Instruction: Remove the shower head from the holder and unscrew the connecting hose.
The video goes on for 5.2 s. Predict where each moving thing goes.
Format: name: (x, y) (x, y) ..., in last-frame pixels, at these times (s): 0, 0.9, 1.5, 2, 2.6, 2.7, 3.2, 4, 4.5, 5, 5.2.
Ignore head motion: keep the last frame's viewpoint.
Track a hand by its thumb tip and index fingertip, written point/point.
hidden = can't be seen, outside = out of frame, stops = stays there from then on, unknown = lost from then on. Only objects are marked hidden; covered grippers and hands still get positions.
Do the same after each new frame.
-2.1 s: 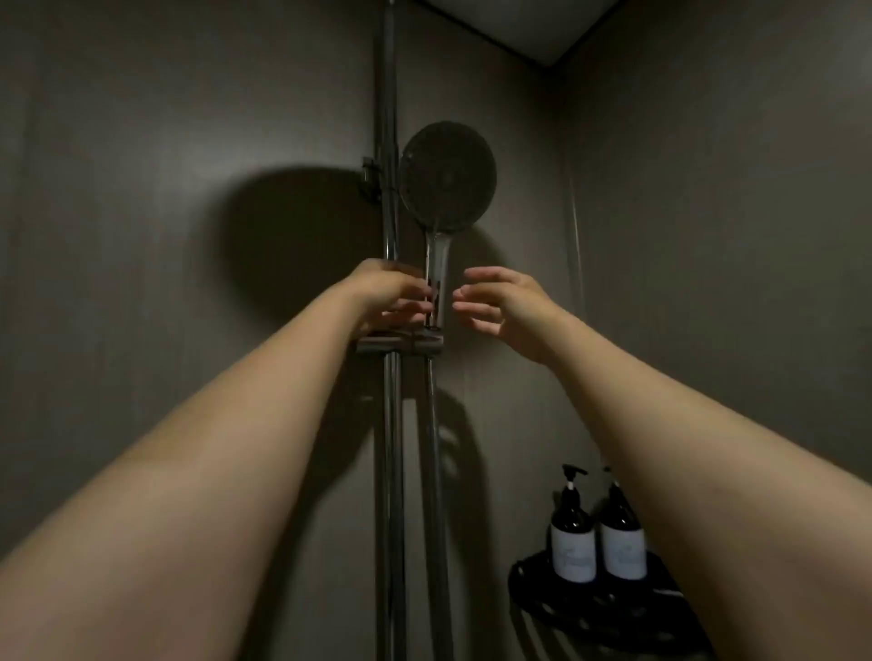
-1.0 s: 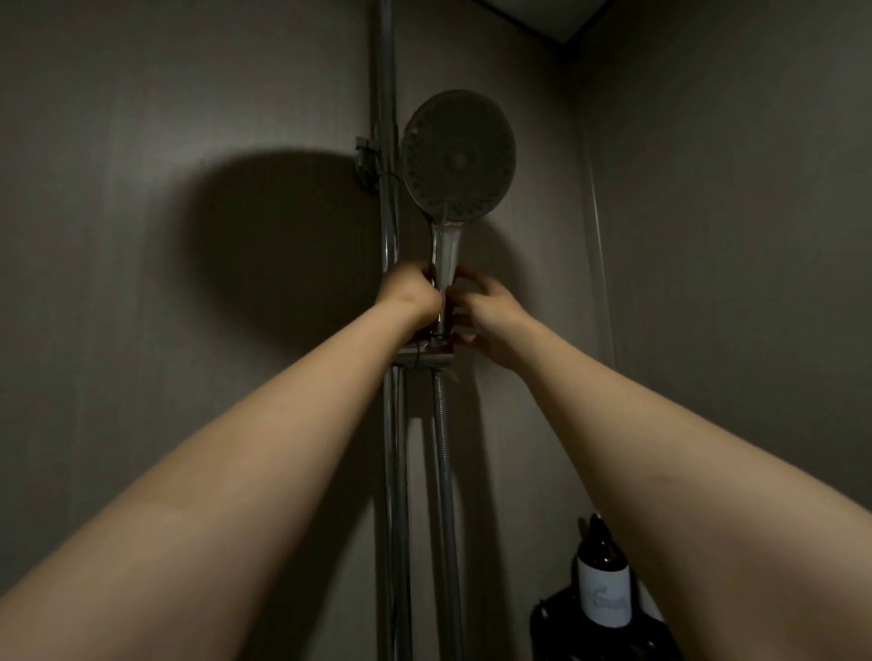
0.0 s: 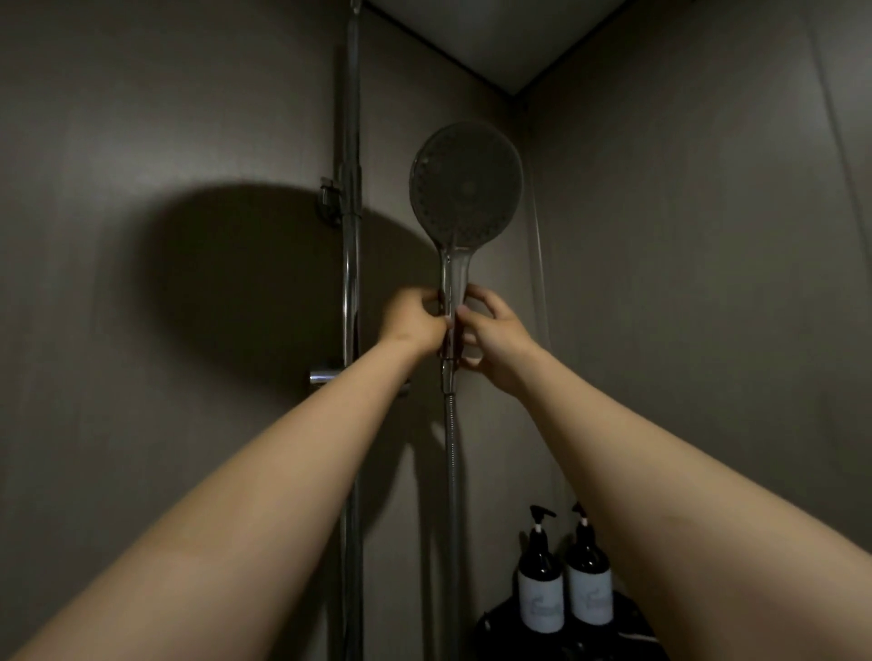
round chrome shower head: (463, 211) (679, 428) outside outside hidden hidden hidden hidden hidden hidden hidden
flexible metal shower hose: (454, 518) outside outside hidden hidden hidden hidden hidden hidden hidden hidden
left hand: (451, 316)/(441, 295) (653, 629)/(641, 564) outside outside unknown
right hand: (457, 308)/(460, 289) (646, 582)/(621, 534) outside outside unknown

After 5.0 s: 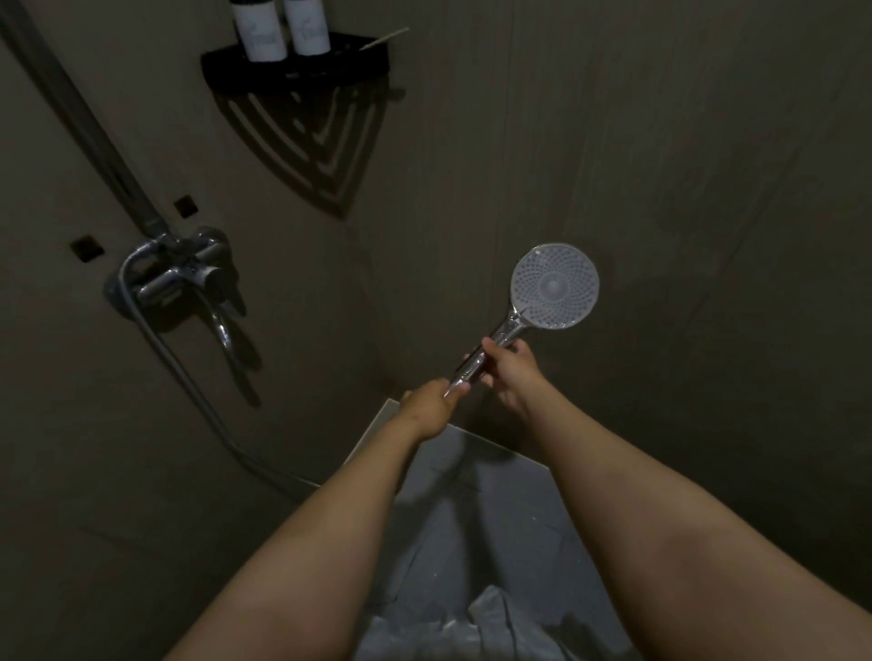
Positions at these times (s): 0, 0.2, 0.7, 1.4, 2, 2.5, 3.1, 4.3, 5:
round chrome shower head: (541, 300) (537, 286) (563, 317) (552, 320) (544, 324) (539, 320) stops
left hand: (464, 380)/(455, 403) (466, 368)/(468, 395) (449, 385)/(443, 376) (443, 406)/(433, 394) (428, 400)/(440, 424) (427, 400)/(437, 424) (428, 408)/(434, 417) (427, 407)/(431, 410) (429, 389)/(438, 411)
right hand: (479, 344)/(488, 340) (482, 334)/(488, 327) (484, 347)/(502, 340) (477, 359)/(498, 349) stops

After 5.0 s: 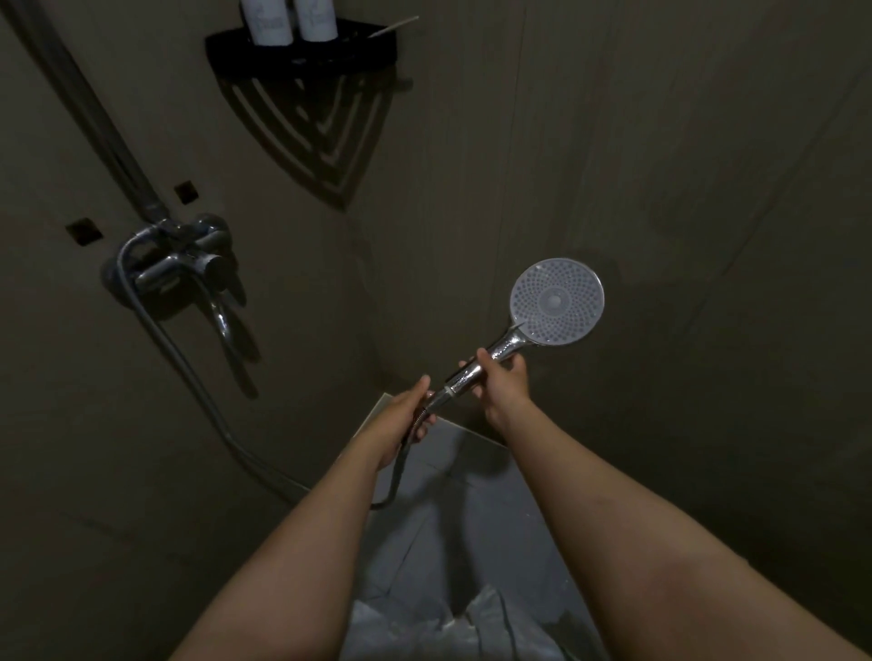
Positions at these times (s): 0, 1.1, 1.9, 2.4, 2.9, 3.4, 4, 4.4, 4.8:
round chrome shower head: (542, 313) (552, 306) (543, 298) (537, 292) (536, 291) (544, 280) (530, 261) (515, 245) (516, 236)
flexible metal shower hose: (245, 455) (247, 451) (253, 449) (250, 453) (251, 439) (249, 460) (254, 443) stops
left hand: (431, 382)/(439, 404) (447, 385)/(450, 394) (445, 390)/(452, 409) (442, 382)/(453, 414) (437, 373)/(452, 400) (410, 377)/(425, 403) (404, 370)/(416, 390) (405, 326)/(423, 344) (409, 270)/(435, 305)
right hand: (475, 354)/(490, 348) (484, 344)/(500, 338) (481, 343)/(496, 333) (480, 340)/(490, 330) (475, 335)/(485, 326) (482, 324)/(492, 314) (481, 317)/(494, 303) (469, 308)/(477, 294) (468, 298)/(472, 281)

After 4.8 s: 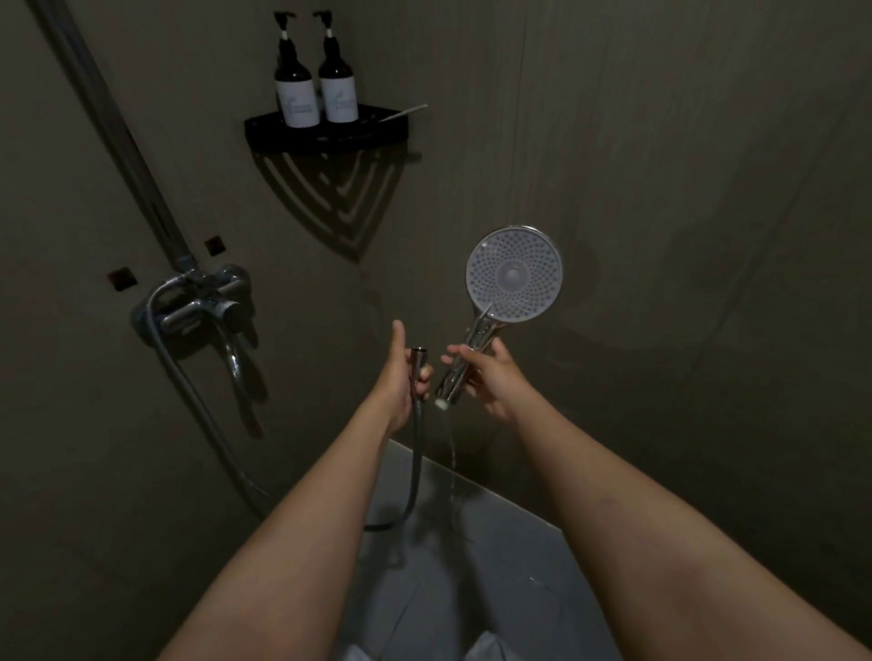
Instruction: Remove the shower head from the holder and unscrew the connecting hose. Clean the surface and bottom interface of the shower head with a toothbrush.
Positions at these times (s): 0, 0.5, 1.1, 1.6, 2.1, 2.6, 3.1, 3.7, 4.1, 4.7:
round chrome shower head: (505, 293) (480, 294) (466, 281) (448, 197) outside outside outside outside (342, 65) (396, 327)
flexible metal shower hose: (248, 482) (253, 484) (271, 477) (266, 449) (365, 280) (320, 212) (316, 204) (343, 235) (372, 327) (258, 483)
white toothbrush with dark bristles: (401, 113) (401, 113) (401, 113) (401, 113) (401, 113) (401, 113) (377, 111) (399, 77) (420, 151) (456, 373)
left hand: (405, 322)/(427, 355) (457, 387)/(436, 378) (463, 368)/(456, 363) (445, 286)/(424, 285) (365, 106)/(334, 103) (318, 55)/(285, 55) (332, 68)/(310, 66) (339, 64)/(309, 62) (373, 161)/(344, 155) (418, 405)/(389, 396)
right hand: (459, 349)/(466, 333) (441, 353)/(443, 338) (435, 345)/(439, 337) (422, 256)/(428, 271) (385, 125)/(385, 136) (384, 87)/(376, 82) (401, 103)/(402, 101) (432, 98)/(428, 93) (450, 186)/(437, 180) (457, 414)/(453, 397)

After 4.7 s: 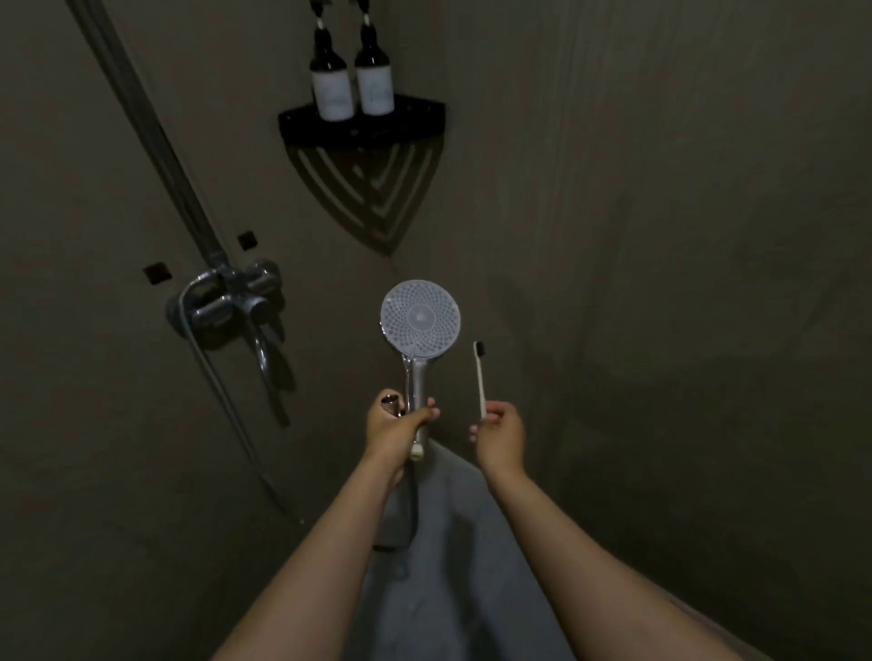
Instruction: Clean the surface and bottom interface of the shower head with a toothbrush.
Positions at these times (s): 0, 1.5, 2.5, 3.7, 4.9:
round chrome shower head: (418, 335) (455, 363) (458, 356) (451, 350) (451, 351)
flexible metal shower hose: (270, 491) (240, 482) (244, 473) (245, 467) (247, 467)
white toothbrush with dark bristles: (481, 384) (510, 335) (528, 342) (489, 357) (525, 372)
left hand: (438, 418)/(407, 408) (447, 467)/(409, 467) (450, 453)/(416, 450) (449, 445)/(414, 445) (453, 445)/(416, 446)
right hand: (479, 428)/(476, 410) (537, 372)/(524, 355) (548, 381)/(540, 364) (510, 398)/(502, 385) (541, 415)/(536, 404)

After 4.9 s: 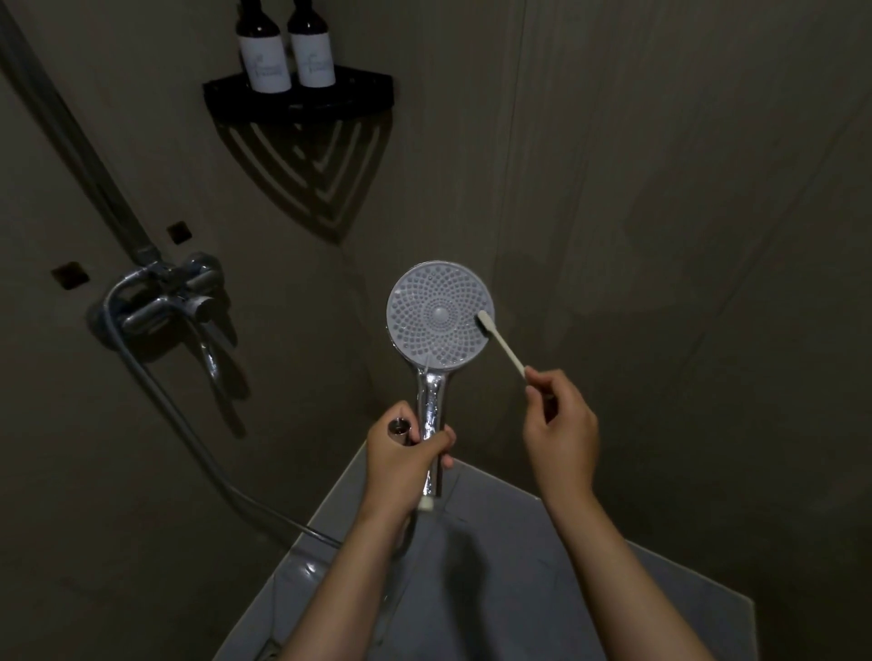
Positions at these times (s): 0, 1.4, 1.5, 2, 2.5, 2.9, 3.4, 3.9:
white toothbrush with dark bristles: (510, 352) (476, 350) (472, 363) (478, 358) (462, 383) (467, 361) (448, 378) (435, 375)
right hand: (532, 391)/(526, 381) (504, 380)/(497, 375) (500, 393)/(493, 387) (503, 388)/(495, 381) (492, 408)/(483, 402) (494, 390)/(488, 386) (475, 402)/(469, 399) (462, 402)/(454, 400)

